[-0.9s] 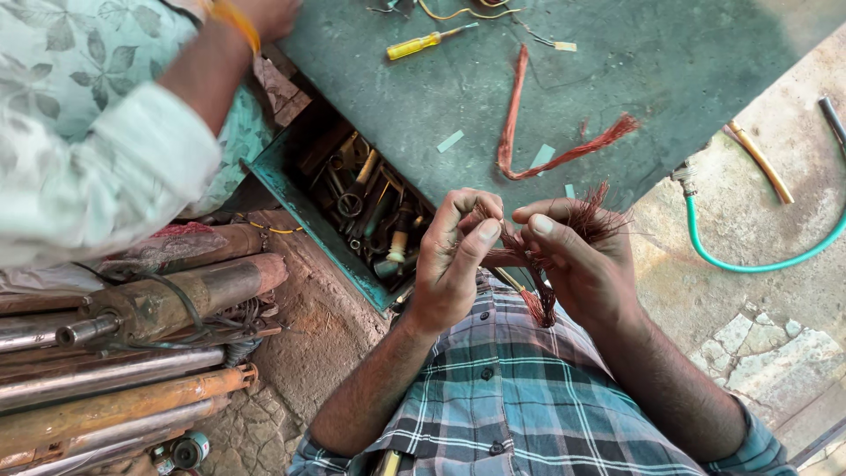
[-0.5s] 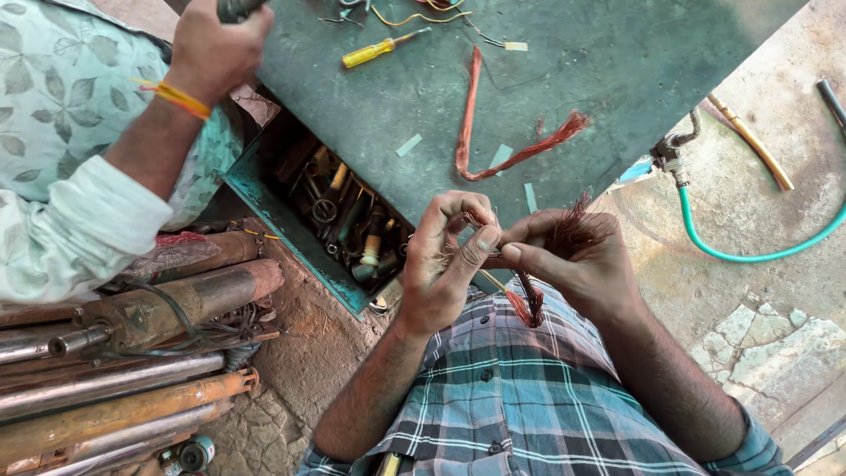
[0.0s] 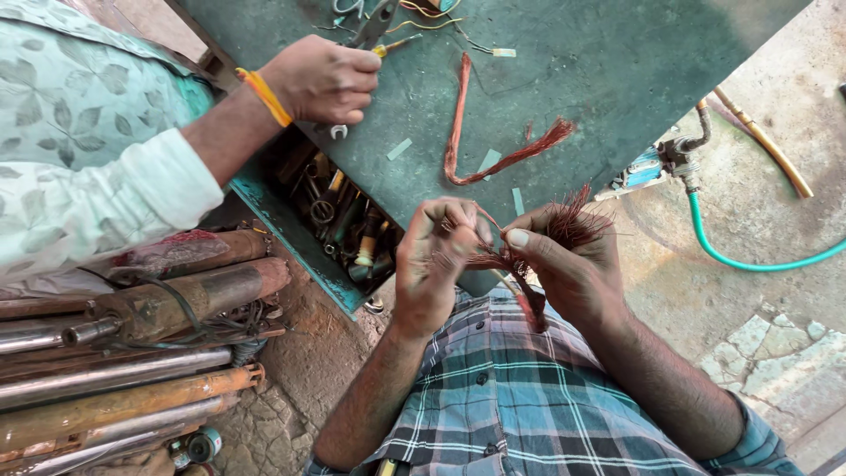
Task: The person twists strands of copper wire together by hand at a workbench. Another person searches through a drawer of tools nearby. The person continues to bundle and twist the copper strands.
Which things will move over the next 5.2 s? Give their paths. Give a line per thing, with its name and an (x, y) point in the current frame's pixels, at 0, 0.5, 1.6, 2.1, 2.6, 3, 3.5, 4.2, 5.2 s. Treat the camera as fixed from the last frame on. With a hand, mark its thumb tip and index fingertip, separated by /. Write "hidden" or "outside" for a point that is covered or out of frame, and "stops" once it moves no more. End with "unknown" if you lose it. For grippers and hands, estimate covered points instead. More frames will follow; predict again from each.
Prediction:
frayed bundle of copper wire strands: (516, 259) (491, 260) (392, 270) (396, 258) (401, 251) (405, 259) (408, 252) stops
left hand: (475, 240)/(467, 223) (472, 262)/(442, 238) (377, 261)/(354, 237) (375, 234)/(371, 200) (373, 226)/(380, 200) (378, 244)/(377, 194) (376, 237)/(366, 195) (386, 240)/(366, 197) (387, 236)/(362, 197)
right hand: (520, 238)/(513, 234) (496, 246)/(490, 233) (419, 249)/(418, 239) (416, 243)/(415, 235) (434, 221)/(419, 217) (412, 243)/(413, 229) (432, 219)/(424, 215) (420, 225)/(418, 218) (422, 231)/(419, 221)

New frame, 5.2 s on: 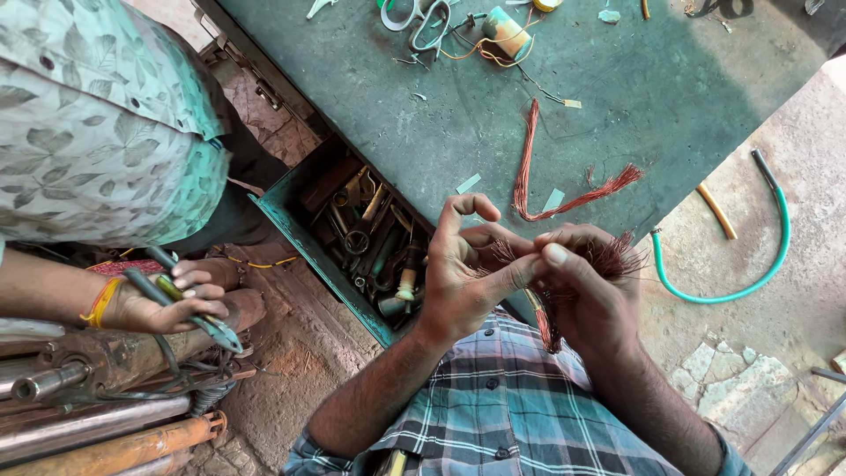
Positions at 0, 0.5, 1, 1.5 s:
right hand: (554, 254)/(547, 244) (561, 243)/(550, 243) (620, 226)/(588, 238) (611, 261)/(611, 250)

